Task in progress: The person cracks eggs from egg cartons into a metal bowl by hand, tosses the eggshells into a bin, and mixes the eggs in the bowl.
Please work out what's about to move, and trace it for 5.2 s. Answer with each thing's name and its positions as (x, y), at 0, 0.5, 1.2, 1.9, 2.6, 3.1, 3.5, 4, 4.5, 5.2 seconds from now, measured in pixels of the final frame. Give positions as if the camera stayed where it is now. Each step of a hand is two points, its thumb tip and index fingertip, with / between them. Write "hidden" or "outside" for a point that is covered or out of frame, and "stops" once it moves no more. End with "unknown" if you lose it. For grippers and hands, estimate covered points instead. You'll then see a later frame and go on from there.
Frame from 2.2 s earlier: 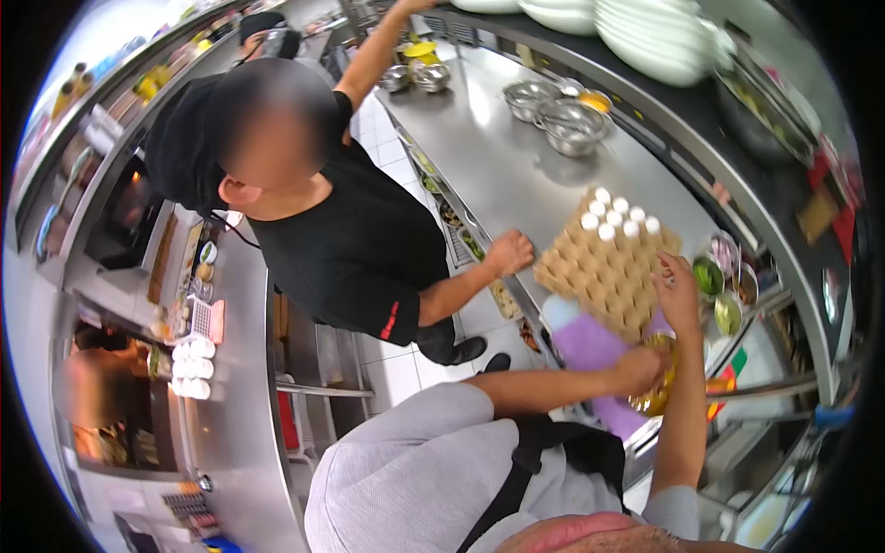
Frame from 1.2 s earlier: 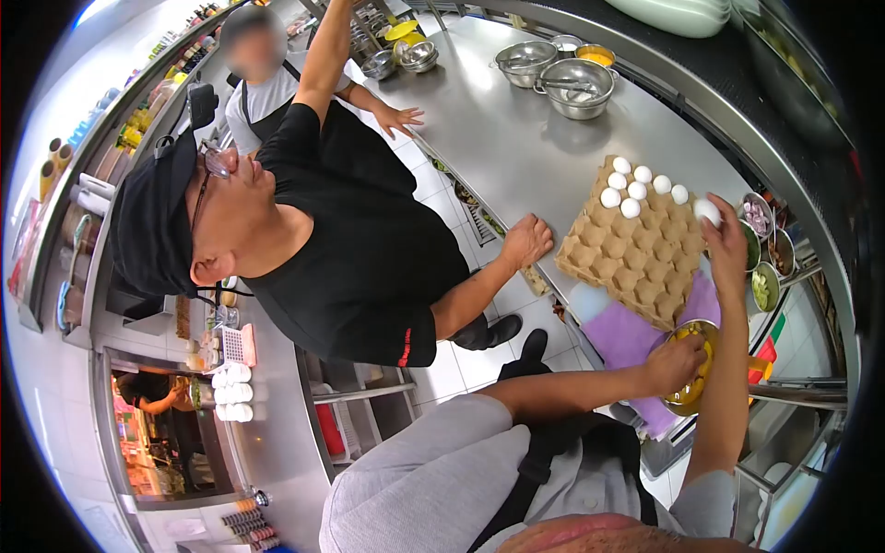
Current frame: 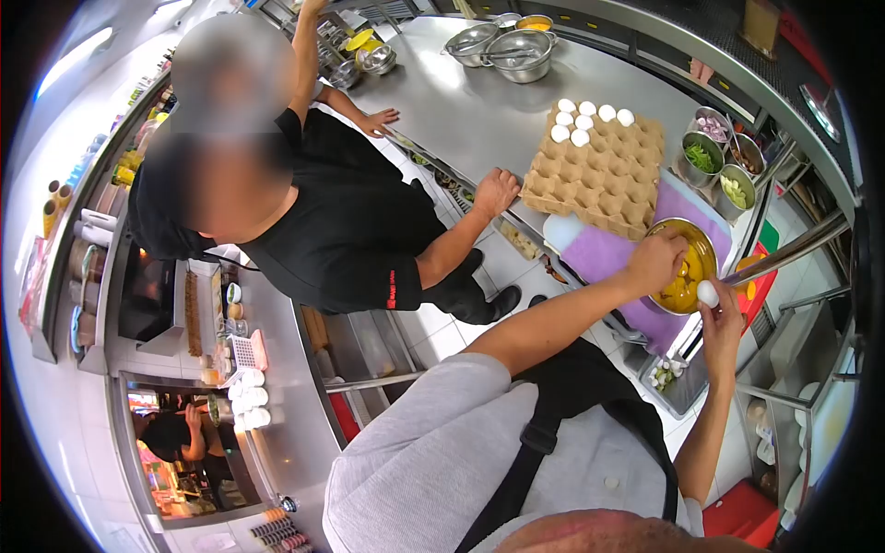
white egg: (708, 293) (705, 264) (695, 264) (700, 254) (699, 253) (710, 254) (765, 335) hidden hidden hidden
white egg: (625, 118) (625, 118) (625, 118) (625, 118) (625, 118) (625, 118) (625, 118) (625, 118) (622, 115) (728, 276)
left hand: (681, 255)/(682, 251) (704, 264)/(697, 254) (703, 268)/(689, 254) (707, 249)/(692, 243) (704, 250)/(688, 243) (708, 233)/(705, 232) (698, 254)/(701, 249) (683, 274)/(682, 270) (683, 271)/(679, 262) (686, 244)/(686, 237)
right hand: (706, 303)/(715, 278) (699, 279)/(712, 252) (692, 278)/(703, 247) (692, 268)/(703, 236) (701, 272)/(704, 234) (702, 264)/(711, 235) (765, 343)/(773, 317) (698, 222)/(700, 203) (625, 120)/(618, 110) (719, 286)/(733, 262)

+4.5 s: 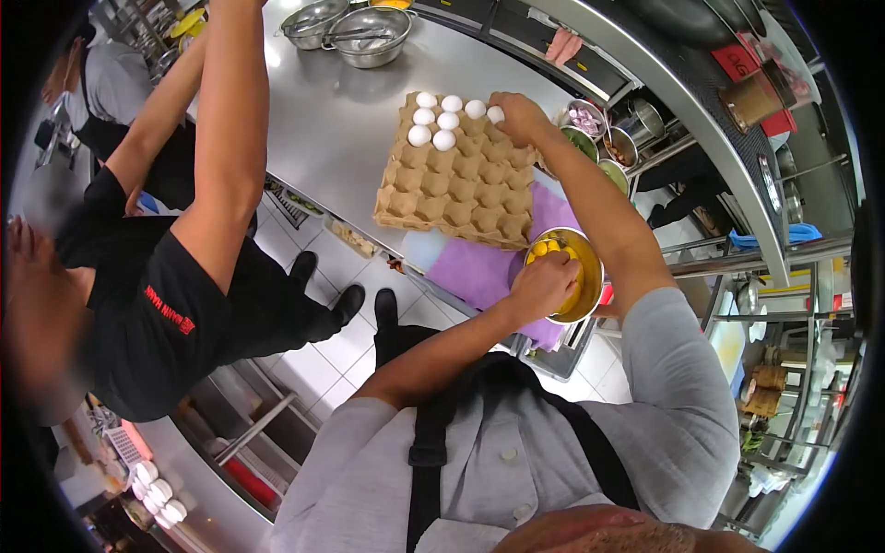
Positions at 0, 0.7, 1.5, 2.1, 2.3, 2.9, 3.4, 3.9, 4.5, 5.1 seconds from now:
white egg: (495, 113) (628, 290) (592, 278) (587, 270) (611, 276) hidden hidden hidden hidden hidden
white egg: (419, 135) (419, 135) (419, 135) (419, 135) (419, 135) (419, 135) (419, 135) (420, 120) (601, 300) (590, 274)
left hand: (573, 284)/(569, 276) (580, 262)/(579, 255) (603, 274)/(587, 267) (594, 271)/(576, 256) (614, 284)/(603, 264) (571, 275)/(578, 268) (583, 291)/(578, 251) (575, 289)/(579, 274) (576, 266)/(580, 255) (600, 273)/(586, 263)
right hand: (500, 121)/(492, 109) (620, 303)/(632, 279) (592, 296)/(607, 268) (598, 294)/(607, 265) (601, 293)/(619, 260) (645, 346)/(664, 333) (437, 154)/(436, 138) (423, 127)/(426, 102) (598, 314)/(607, 290) (592, 295)/(606, 265)

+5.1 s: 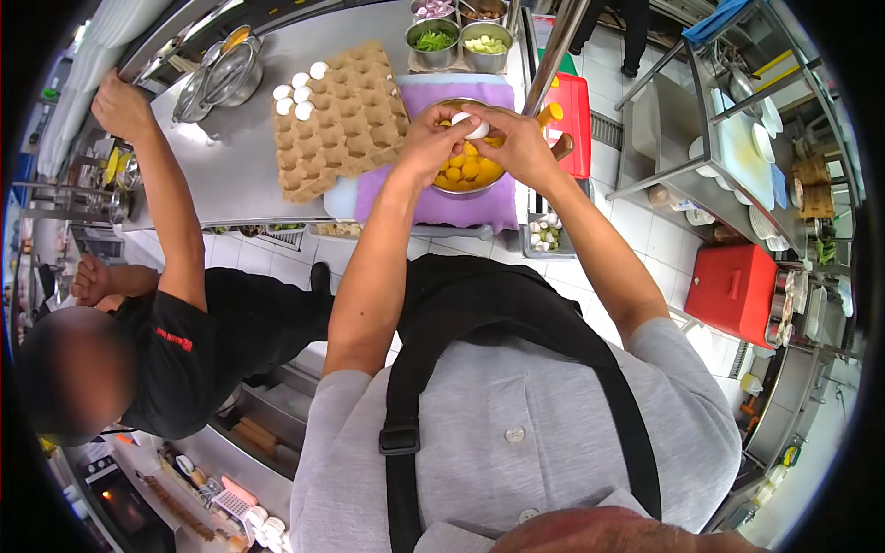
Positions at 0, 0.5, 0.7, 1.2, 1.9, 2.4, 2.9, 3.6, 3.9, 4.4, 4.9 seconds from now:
white egg: (470, 126) (469, 125) (464, 121) (610, 143) hidden hidden hidden hidden hidden hidden hidden
white egg: (304, 111) (304, 111) (304, 111) (304, 111) (304, 110) (328, 75) (506, 125) (467, 125) (467, 115) hidden hidden
left hand: (475, 118)/(463, 119) (473, 116)/(462, 118) (475, 121)/(456, 118) (459, 133)/(461, 122) (470, 148)/(452, 122) (458, 143)/(454, 135) (463, 119)/(459, 110) (476, 123)/(458, 122) (480, 121)/(458, 109) (456, 139)/(459, 132) (451, 142)/(452, 134)
right hand: (477, 142)/(467, 105) (488, 136)/(466, 103) (488, 139)/(467, 103) (600, 157)/(612, 131) (302, 113)/(296, 100) (320, 80)/(309, 56) (499, 145)/(498, 114) (481, 141)/(461, 111) (480, 137)/(466, 102) (585, 168)/(589, 145) (315, 71)/(300, 64)

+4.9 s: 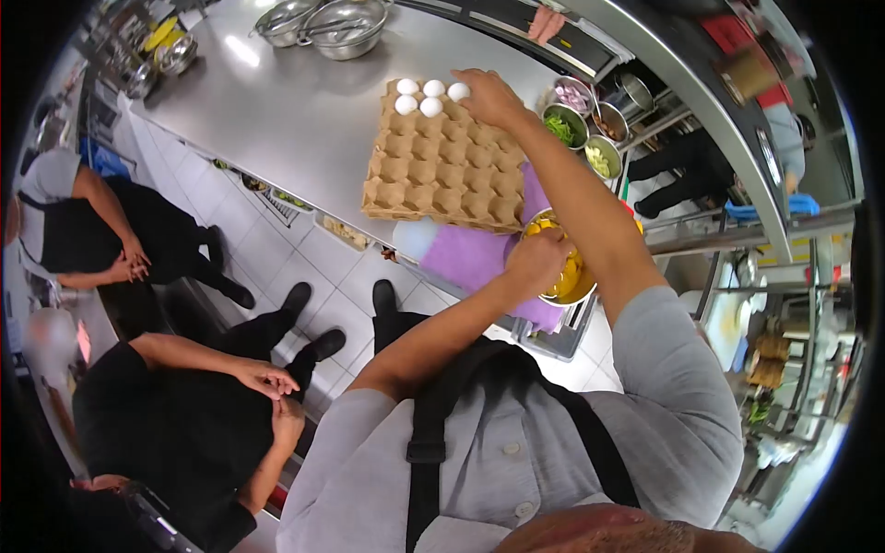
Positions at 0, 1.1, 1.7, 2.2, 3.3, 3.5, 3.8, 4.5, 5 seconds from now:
white egg: (458, 91) (601, 260) (580, 251) (610, 248) hidden hidden hidden hidden hidden
white egg: (430, 106) (430, 106) (430, 106) (430, 106) (432, 106) (433, 103) (481, 84) (599, 259) (585, 249)
left hand: (563, 257)/(566, 249) (597, 251)/(589, 235) (600, 256)/(579, 249) (623, 268)/(614, 247) (576, 269)/(574, 256) (571, 272)/(569, 267) (568, 268)/(561, 269) (602, 261)/(590, 254) (599, 259)/(580, 249)
right hand: (466, 96)/(455, 77) (601, 279)/(612, 253) (589, 279)/(599, 251) (610, 276)/(629, 246) (429, 112)/(425, 96) (427, 111)/(426, 94) (477, 97)/(475, 77) (597, 283)/(606, 257) (587, 272)/(595, 244)

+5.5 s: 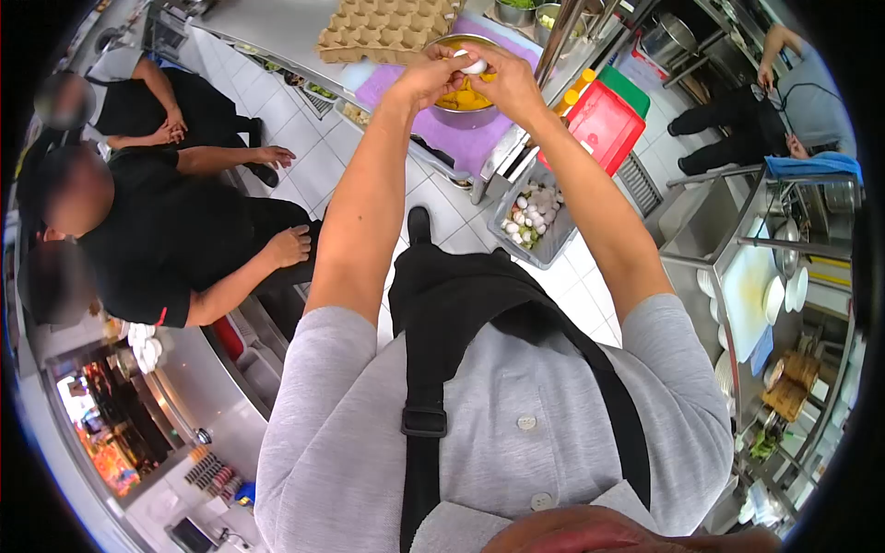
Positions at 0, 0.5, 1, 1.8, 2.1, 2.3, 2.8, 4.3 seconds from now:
white egg: (472, 64) (470, 60) (512, 67) hidden hidden hidden hidden hidden
white egg: outside outside outside outside outside outside hidden (462, 47)
left hand: (473, 55)/(460, 57) (479, 59)/(459, 57) (486, 56)/(489, 59) (484, 74)/(478, 59) (475, 70)/(469, 56) (471, 68)/(468, 59) (459, 69)/(458, 54) (470, 48)/(455, 53)
right hand: (474, 75)/(467, 42) (483, 77)/(467, 46) (493, 70)/(503, 42) (486, 69)/(482, 56) outside outside outside (472, 62)/(461, 31)

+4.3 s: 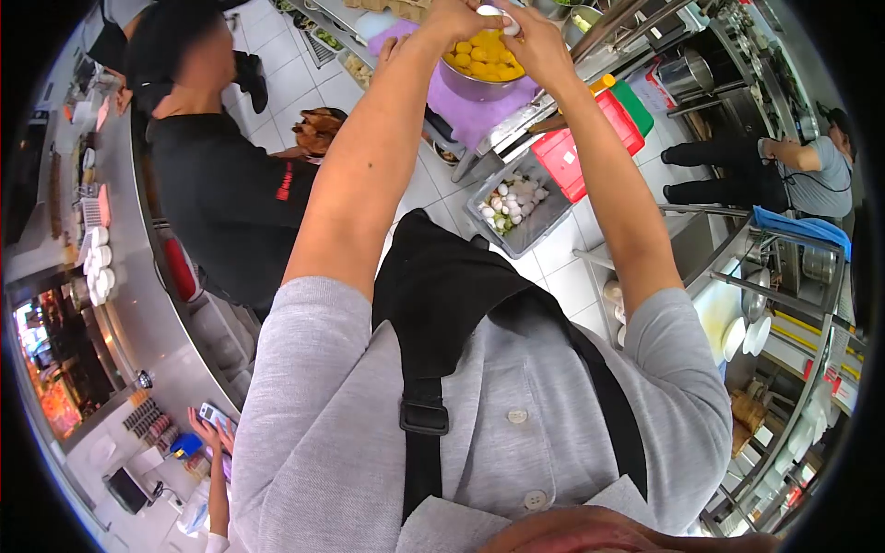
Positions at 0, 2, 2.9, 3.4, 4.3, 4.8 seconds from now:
white egg: hidden hidden (526, 59) (512, 34) (610, 138) hidden

